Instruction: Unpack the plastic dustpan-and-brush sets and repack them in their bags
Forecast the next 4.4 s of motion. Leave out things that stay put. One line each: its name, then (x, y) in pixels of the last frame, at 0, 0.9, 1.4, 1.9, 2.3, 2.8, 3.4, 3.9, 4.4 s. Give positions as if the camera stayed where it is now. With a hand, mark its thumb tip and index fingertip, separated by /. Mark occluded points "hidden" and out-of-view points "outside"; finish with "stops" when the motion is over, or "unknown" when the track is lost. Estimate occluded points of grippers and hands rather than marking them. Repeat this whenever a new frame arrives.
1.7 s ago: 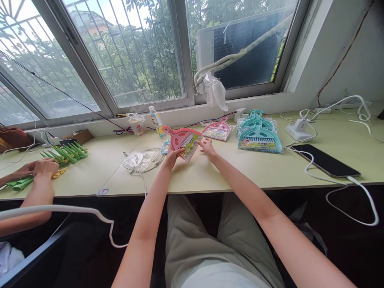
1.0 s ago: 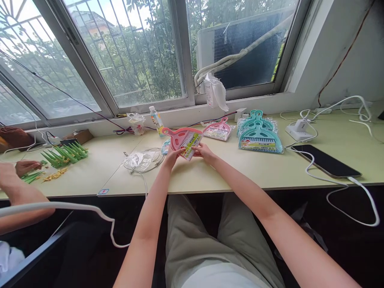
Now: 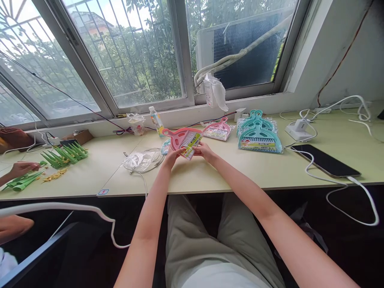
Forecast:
pink dustpan-and-brush set: (185, 141) (185, 141) (186, 142) (188, 141) (188, 141) (189, 142) (192, 141) (191, 145) (200, 135)
clear plastic bag: (142, 160) (142, 160) (142, 160) (142, 160) (141, 160) (141, 157) (167, 136) (172, 138) (175, 144)
left hand: (186, 148)/(183, 141) (186, 150)/(184, 141) (180, 141)/(180, 139) (165, 151)/(159, 145) (161, 154)/(164, 152) (158, 153)/(160, 146) (171, 153)/(181, 144) (177, 148)/(181, 145) (170, 151)/(174, 147)
right hand: (191, 148)/(192, 144) (191, 147)/(193, 145) (192, 146)/(194, 143) (194, 146)/(195, 143) (195, 146)/(196, 142) (195, 146)/(196, 143) (198, 145)/(199, 142) (195, 148)/(195, 145) (203, 141)/(205, 139)

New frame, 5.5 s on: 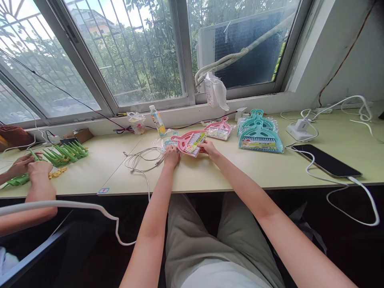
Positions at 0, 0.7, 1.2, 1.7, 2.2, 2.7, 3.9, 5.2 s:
clear plastic bag: (169, 140) (151, 151) (157, 144) (162, 134) (161, 138) (168, 135) (170, 133) (180, 135)
left hand: (176, 153)/(178, 150) (161, 149)/(163, 141) (164, 147)/(167, 138) (168, 146)/(174, 137) (163, 146)/(164, 138) (172, 144)/(175, 139) (171, 141)/(173, 139) (183, 145)/(186, 145)

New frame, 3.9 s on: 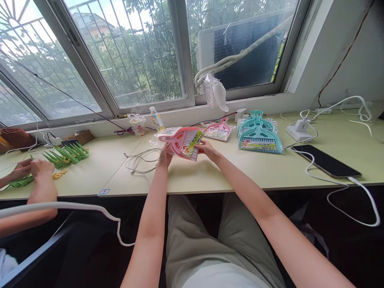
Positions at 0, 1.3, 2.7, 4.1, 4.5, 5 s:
clear plastic bag: (170, 134) (181, 137) (184, 141) (187, 145) (185, 148) (189, 140)
left hand: (171, 142)/(173, 140) (183, 146)/(186, 146) (182, 143)/(185, 140) (190, 150)/(188, 145) (186, 146)/(185, 144) (185, 144)/(178, 136)
right hand: (193, 146)/(193, 143) (194, 144)/(196, 141) (196, 144)/(197, 138) (192, 146)/(197, 141) (187, 151)/(191, 142) (194, 143)/(198, 139)

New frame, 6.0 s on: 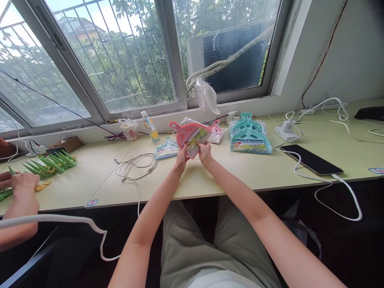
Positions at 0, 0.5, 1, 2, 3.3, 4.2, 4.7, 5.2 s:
pink dustpan-and-brush set: (193, 136) (195, 136) (191, 138) (167, 138) (173, 151) (178, 147) (180, 147) (182, 147)
clear plastic bag: (193, 134) (195, 135) (191, 136) (167, 138) (174, 152) (179, 148) (180, 148) (182, 148)
left hand: (189, 143)/(188, 142) (195, 148)/(194, 145) (193, 148)/(190, 145) (164, 149)/(165, 143) (166, 150)/(171, 150) (174, 160)/(177, 151) (176, 163)/(178, 154) unknown
right hand: (196, 141)/(200, 137) (199, 140)/(203, 137) (195, 142)/(198, 139) (186, 148)/(179, 146) (191, 148)/(186, 151) (189, 142)/(190, 144) (188, 146)/(193, 134) (191, 145)/(191, 144)

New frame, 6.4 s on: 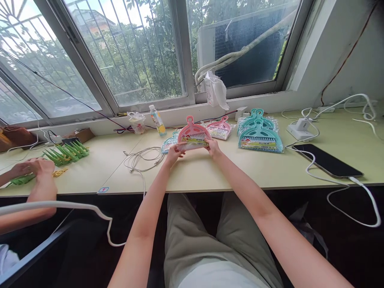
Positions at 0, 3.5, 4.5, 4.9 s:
pink dustpan-and-brush set: (193, 137) (187, 141) stops
clear plastic bag: (193, 138) (187, 142) stops
right hand: (203, 138)/(205, 138) (195, 145)/(197, 145) (198, 149)/(198, 143) (199, 149)/(199, 142)

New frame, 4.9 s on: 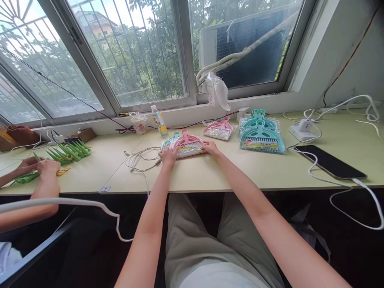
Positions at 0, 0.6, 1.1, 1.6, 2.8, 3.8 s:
pink dustpan-and-brush set: (188, 145) (188, 145) (184, 145) (183, 142) (179, 141) hidden
clear plastic bag: (188, 146) (188, 145) (184, 146) (183, 143) (179, 142) hidden
left hand: (178, 147)/(174, 151) (168, 152)/(171, 151) (167, 148)/(171, 150) (173, 150)/(170, 148) (185, 153)/(185, 146) unknown
right hand: (200, 149)/(200, 143) (202, 147)/(202, 141) (197, 146)/(197, 141) (196, 143)/(197, 139) (230, 137)/(232, 133) (223, 140)/(223, 139)

